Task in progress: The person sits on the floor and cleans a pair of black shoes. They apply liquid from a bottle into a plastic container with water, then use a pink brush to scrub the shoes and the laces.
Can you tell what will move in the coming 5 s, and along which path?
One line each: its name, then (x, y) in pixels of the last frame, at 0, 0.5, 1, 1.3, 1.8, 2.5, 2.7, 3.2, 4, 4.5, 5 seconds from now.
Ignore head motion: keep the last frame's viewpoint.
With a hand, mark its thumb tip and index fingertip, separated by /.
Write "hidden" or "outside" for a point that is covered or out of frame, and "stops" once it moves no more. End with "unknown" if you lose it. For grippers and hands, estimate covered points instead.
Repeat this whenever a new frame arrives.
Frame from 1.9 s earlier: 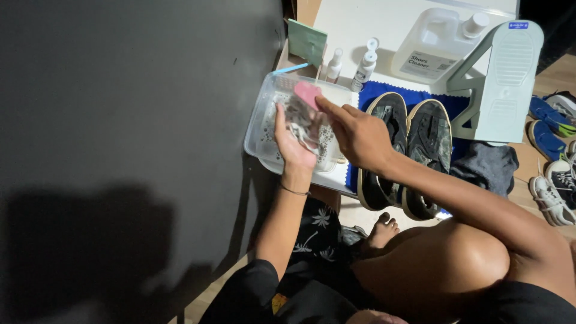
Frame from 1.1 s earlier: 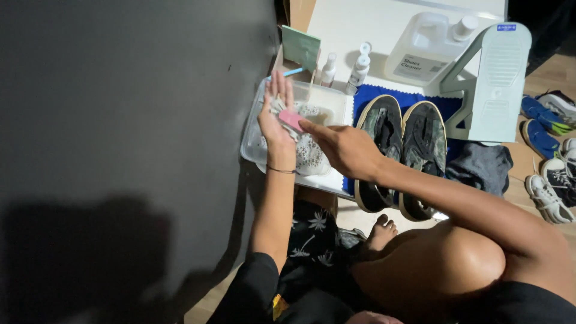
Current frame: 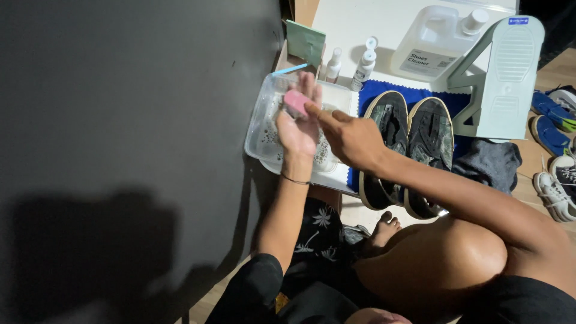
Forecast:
pink scrub brush: (301, 103) (298, 118) (293, 122) (295, 107) (305, 113) (301, 136) (299, 123) (308, 129) (316, 111) (305, 128) (294, 120)
bunch of white shoelaces: (294, 112) (298, 124) (295, 130) (297, 126) (298, 124) (293, 116) (294, 125) (297, 123) (298, 123) (290, 112) (287, 109)
left hand: (283, 96)/(292, 79) (276, 98)/(288, 87) (274, 103)/(281, 86) (281, 113)/(296, 95) (275, 110)/(285, 96) (281, 105)/(289, 95) (280, 104)/(290, 96) (289, 98)/(291, 87) (286, 106)/(288, 87) (280, 96)/(279, 78) (276, 101)/(277, 83)
right hand: (325, 123)/(309, 105) (322, 133)/(307, 121) (316, 145)/(303, 127) (312, 141)/(301, 117) (321, 141)/(313, 119) (316, 159)/(306, 140) (314, 147)/(304, 127) (323, 152)/(313, 131) (325, 139)/(319, 117) (323, 153)/(311, 129) (313, 147)/(300, 127)

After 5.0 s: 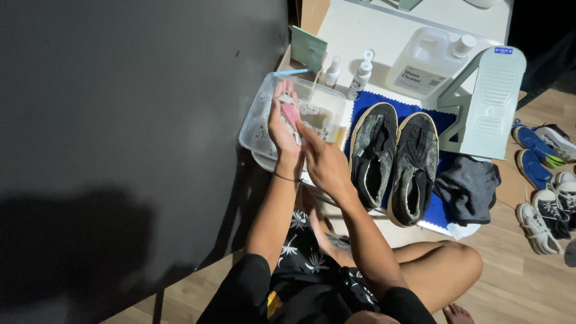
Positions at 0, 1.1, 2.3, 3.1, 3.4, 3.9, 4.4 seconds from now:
pink scrub brush: (292, 117) (302, 108) (305, 103) (314, 96) (297, 123) (304, 118) (307, 115)
bunch of white shoelaces: (287, 107) (299, 124) (296, 106) (305, 109) (287, 103) (292, 117) (286, 101)
left hand: (276, 98)/(279, 81) (292, 86)/(298, 64) (291, 87)/(299, 75) (301, 99)/(315, 84) (281, 91)/(285, 73) (276, 94)/(297, 86) (291, 99)/(293, 96)
right hand: (308, 146)/(297, 125) (317, 139)/(310, 116) (317, 138)/(311, 111) (322, 129)/(319, 104) (310, 152)/(305, 128) (314, 148)/(306, 122) (317, 140)/(311, 120)

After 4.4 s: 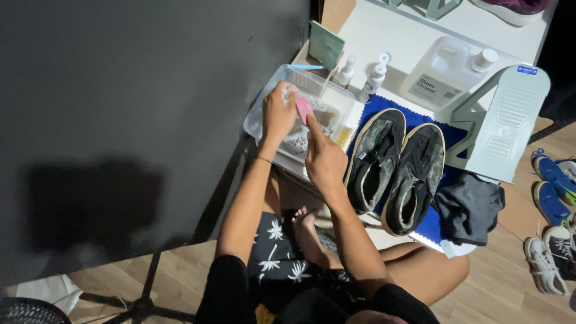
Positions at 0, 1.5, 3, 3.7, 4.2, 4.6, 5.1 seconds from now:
pink scrub brush: (304, 110) (305, 116) (307, 98) (309, 106) (310, 105) (309, 108) (298, 111)
bunch of white shoelaces: (288, 94) (278, 111) (275, 125) (301, 107) (304, 89) (298, 86) (289, 84)
left hand: (293, 92)/(296, 90) (287, 106)/(289, 97) (281, 131)/(283, 125) (295, 81)/(311, 72) (295, 70)/(311, 59) (289, 65)/(303, 51) (280, 70)/(295, 54)
right hand: (311, 136)/(308, 116) (317, 135)/(310, 116) (315, 126)/(313, 106) (317, 138)/(314, 112) (317, 132)/(315, 105) (315, 140)/(312, 113) (314, 139)/(305, 112)

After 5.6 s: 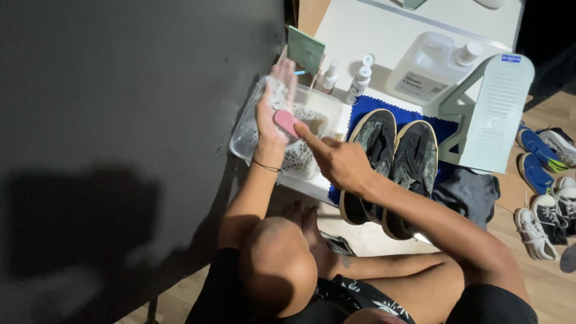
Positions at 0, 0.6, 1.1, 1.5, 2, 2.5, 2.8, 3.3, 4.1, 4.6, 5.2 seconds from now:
pink scrub brush: (288, 124) (293, 95) (294, 138) (314, 83) (318, 91) (288, 112) (316, 83) (300, 102) (291, 107) (304, 100) (299, 103)
bunch of white shoelaces: (277, 95) (292, 119) (289, 120) (300, 121) (300, 118) (293, 136) (291, 135) (292, 137) (282, 123) (291, 121) (289, 132)
left hand: (270, 81)/(281, 64) (283, 89)/(296, 74) (276, 103)/(294, 83) (290, 99)/(300, 97) (304, 120)/(304, 99) (300, 130)/(302, 118) (291, 129)/(292, 117) (290, 132)/(291, 124) (285, 127)/(293, 121) (291, 121)/(299, 114) (283, 109)/(291, 115)
right hand: (316, 145)/(298, 122) (321, 118)/(302, 96) (326, 150)/(306, 132) (328, 101)/(321, 90) (302, 113)/(308, 117) (300, 124)/(301, 130) (306, 106)/(312, 114) (313, 109)/(305, 111) (315, 126)/(301, 112) (324, 118)/(314, 101) (313, 118)/(307, 105)

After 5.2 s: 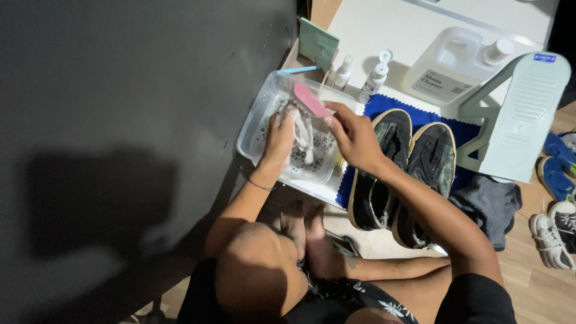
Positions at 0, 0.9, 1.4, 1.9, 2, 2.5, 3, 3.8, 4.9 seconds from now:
pink scrub brush: (312, 102) (323, 84) (320, 86) (311, 79) (303, 96) (319, 106) (311, 116) (304, 103) (296, 119)
bunch of white shoelaces: (301, 131) (303, 117) (304, 121) (307, 119) (303, 126) (305, 128) (301, 125) (299, 116) (292, 106)
left hand: (295, 106)/(304, 112) (290, 100)/(315, 113) (325, 121)/(313, 108) (273, 103)/(304, 96) (285, 100)/(303, 98) (301, 109)/(304, 106) (289, 96)/(306, 79) (285, 96)/(300, 70) (280, 90)/(294, 70)
right hand: (327, 118)/(321, 103) (323, 105)/(319, 107) (323, 108)/(323, 104) (321, 104)/(321, 94) (319, 116)/(316, 103) (339, 131)/(329, 111) (335, 141)/(322, 123) (324, 135)/(313, 108) (317, 147)/(307, 132)

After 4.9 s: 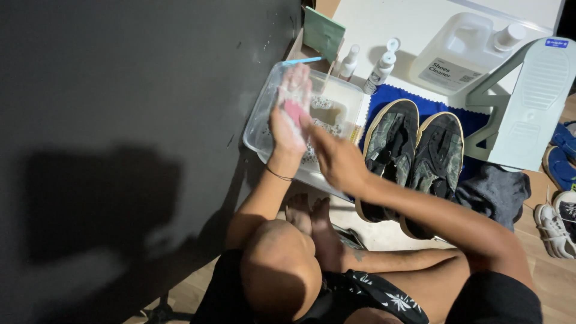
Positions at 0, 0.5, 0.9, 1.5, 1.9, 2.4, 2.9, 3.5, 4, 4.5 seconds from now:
pink scrub brush: (296, 114) (300, 128) (303, 126) (324, 102) (322, 103) (330, 97) (329, 96) (336, 92) stops
bunch of white shoelaces: (292, 101) (292, 108) (294, 107) (315, 123) (315, 128) (311, 133) (310, 129) (308, 120) (302, 119) (301, 126)
left hand: (279, 85)/(293, 64) (278, 90)/(293, 72) (285, 93)/(300, 77) (300, 100)/(317, 86) (300, 99)/(318, 89) (288, 99)/(301, 126) (313, 104)/(308, 114) (313, 108)/(320, 105) (304, 105)/(311, 101) (292, 112)/(302, 97)
right hand: (318, 142)/(307, 127) (321, 153)/(310, 137) (324, 147)/(314, 137) (341, 134)/(329, 116) (343, 130)/(331, 108) (341, 115)/(337, 95) (341, 112)/(336, 95) (351, 111)/(341, 96) stops

